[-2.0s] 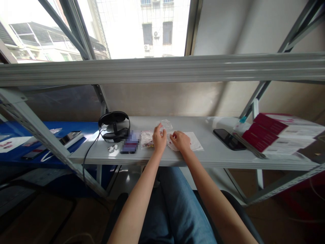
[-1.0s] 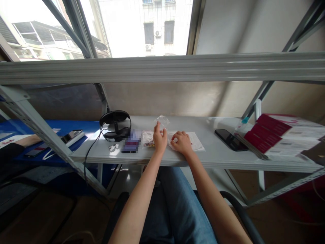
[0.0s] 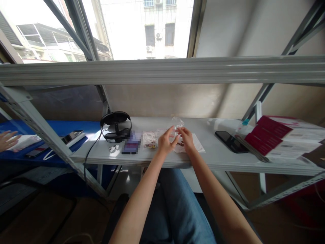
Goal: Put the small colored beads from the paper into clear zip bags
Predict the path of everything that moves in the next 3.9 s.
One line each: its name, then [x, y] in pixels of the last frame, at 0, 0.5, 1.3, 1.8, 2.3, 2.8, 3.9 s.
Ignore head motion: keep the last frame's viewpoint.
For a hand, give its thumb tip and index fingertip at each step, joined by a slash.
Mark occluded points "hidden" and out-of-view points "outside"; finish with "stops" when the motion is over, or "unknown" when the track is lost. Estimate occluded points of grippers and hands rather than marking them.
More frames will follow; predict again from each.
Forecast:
small clear zip bag: [177, 125] [166, 132] [168, 135] [164, 132] [149, 137] hidden hidden
small clear zip bag: hidden hidden hidden hidden [162, 136] [161, 133] [169, 132]
left hand: [177, 136]/[173, 126] [164, 134]/[166, 129] [166, 137]/[167, 136] [159, 135]/[164, 129] [153, 143]/[153, 140] [151, 129]/[149, 126] [172, 133]/[172, 132]
right hand: [179, 128]/[177, 131] [167, 135]/[166, 135] [169, 136]/[167, 135] [168, 135]/[168, 135] [170, 134]/[169, 134] [171, 130]/[169, 129] [174, 131]/[170, 129]

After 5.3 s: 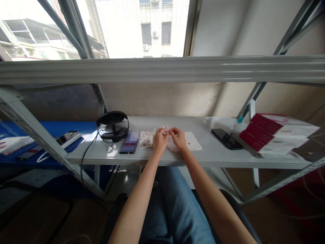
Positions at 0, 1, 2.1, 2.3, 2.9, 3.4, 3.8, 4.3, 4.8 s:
small clear zip bag: [165, 131] [163, 131] [165, 131] [166, 129] [169, 129] [176, 124] [173, 125] [168, 126] [167, 129]
left hand: [167, 133]/[168, 133] [166, 131]/[166, 132] [169, 132]/[163, 124] [169, 132]/[163, 125] [170, 131]/[166, 125] [167, 130]/[165, 128] [167, 130]/[165, 128] [164, 128]/[161, 125] [163, 128]/[161, 123]
right hand: [170, 131]/[169, 133] [170, 133]/[168, 132] [171, 128]/[167, 129] [173, 127]/[169, 132] [177, 125]/[172, 129] [185, 123]/[180, 122] [183, 124]/[178, 122] [178, 125]/[173, 123] [176, 125]/[171, 131]

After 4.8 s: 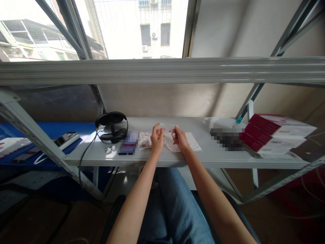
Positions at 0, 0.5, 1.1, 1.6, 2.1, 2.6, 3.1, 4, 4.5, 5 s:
small clear zip bag: [167, 130] [167, 132] [169, 132] [169, 132] [169, 131] [165, 131] [162, 131] [160, 132] [165, 132] [164, 126]
left hand: [163, 129]/[160, 124] [163, 130]/[162, 126] [165, 131]/[163, 126] [163, 130]/[162, 126] [163, 130]/[161, 126] [159, 129]/[158, 125] [157, 129]/[157, 125] [158, 130]/[157, 125] [164, 131]/[164, 129] [166, 133]/[165, 130]
right hand: [176, 126]/[171, 132] [172, 128]/[172, 136] [175, 127]/[177, 134] [175, 126]/[177, 134] [176, 126]/[179, 135] [174, 128]/[177, 136] [171, 134]/[173, 139] [171, 134]/[173, 138] [169, 127]/[169, 127] [168, 127]/[170, 124]

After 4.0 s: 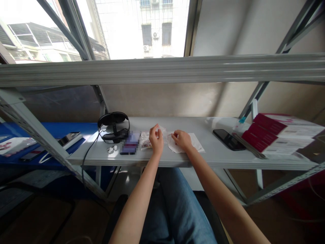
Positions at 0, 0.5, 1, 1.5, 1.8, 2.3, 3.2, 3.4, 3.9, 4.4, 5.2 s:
small clear zip bag: [161, 131] [167, 132] [166, 126] [160, 131] [159, 132] [160, 131] [162, 132] [162, 132] [162, 131] [163, 133] [161, 131]
left hand: [160, 130]/[159, 125] [166, 131]/[165, 129] [168, 133]/[167, 130] [157, 130]/[151, 125] [158, 134]/[155, 125] [159, 135]/[155, 125] [159, 134]/[156, 125] [159, 134]/[156, 124] [160, 133]/[157, 124] [159, 134]/[161, 130] [158, 129]/[158, 125]
right hand: [172, 134]/[174, 138] [171, 127]/[170, 126] [170, 127]/[171, 123] [166, 131]/[165, 127] [164, 133]/[164, 127] [165, 135]/[164, 128] [168, 134]/[168, 129] [169, 133]/[169, 129] [167, 134]/[166, 128] [167, 134]/[167, 130] [167, 134]/[167, 131]

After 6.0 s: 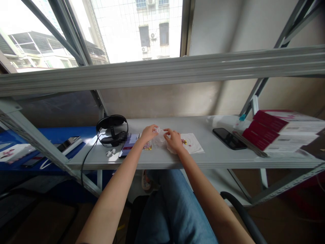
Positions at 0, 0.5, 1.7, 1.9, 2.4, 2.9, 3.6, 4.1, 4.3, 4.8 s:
small clear zip bag: [159, 132] [161, 129] [146, 140] [145, 140] [146, 139] hidden hidden hidden hidden hidden
small clear zip bag: hidden hidden [159, 137] [159, 137] [159, 137] [158, 134] [172, 129] [167, 128] [186, 131] [187, 131]
left hand: [158, 133]/[158, 128] [160, 129]/[163, 124] [145, 148]/[146, 145] [145, 147]/[146, 146] [147, 145]/[147, 146] [148, 129]/[149, 130] [172, 129]/[169, 127] [160, 130]/[160, 129] [145, 137]/[138, 133] [148, 142]/[135, 139]
right hand: [165, 135]/[164, 130] [167, 137]/[165, 130] [167, 136]/[165, 135] [168, 135]/[166, 134] [168, 135]/[166, 134] [174, 134]/[171, 131] [182, 129]/[182, 131] [187, 128]/[186, 131] [190, 127]/[189, 131] [191, 127]/[191, 130]

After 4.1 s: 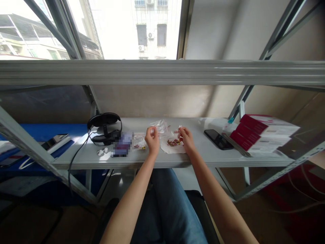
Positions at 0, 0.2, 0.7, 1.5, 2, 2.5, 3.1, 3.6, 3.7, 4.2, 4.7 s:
small clear zip bag: [161, 127] [180, 131] [181, 131] [175, 134] [174, 134] [173, 134] [174, 134] [177, 133] [176, 132] [182, 130] [180, 130]
left hand: [155, 129]/[155, 128] [140, 135]/[133, 131] [143, 140]/[129, 137] [177, 135]/[176, 134] [174, 133]/[174, 133] [173, 133]/[174, 132] [173, 134]/[174, 135] [175, 136]/[175, 137] [175, 135]/[176, 136] [169, 131]/[165, 125] [168, 131]/[165, 126]
right hand: [181, 128]/[180, 131] [184, 127]/[183, 131] [185, 127]/[185, 131] [178, 131]/[174, 131] [176, 133]/[173, 130] [174, 135]/[172, 131] [174, 134]/[173, 134] [179, 132]/[178, 132] [180, 132]/[178, 131] [184, 130]/[182, 129] [181, 130]/[180, 131]

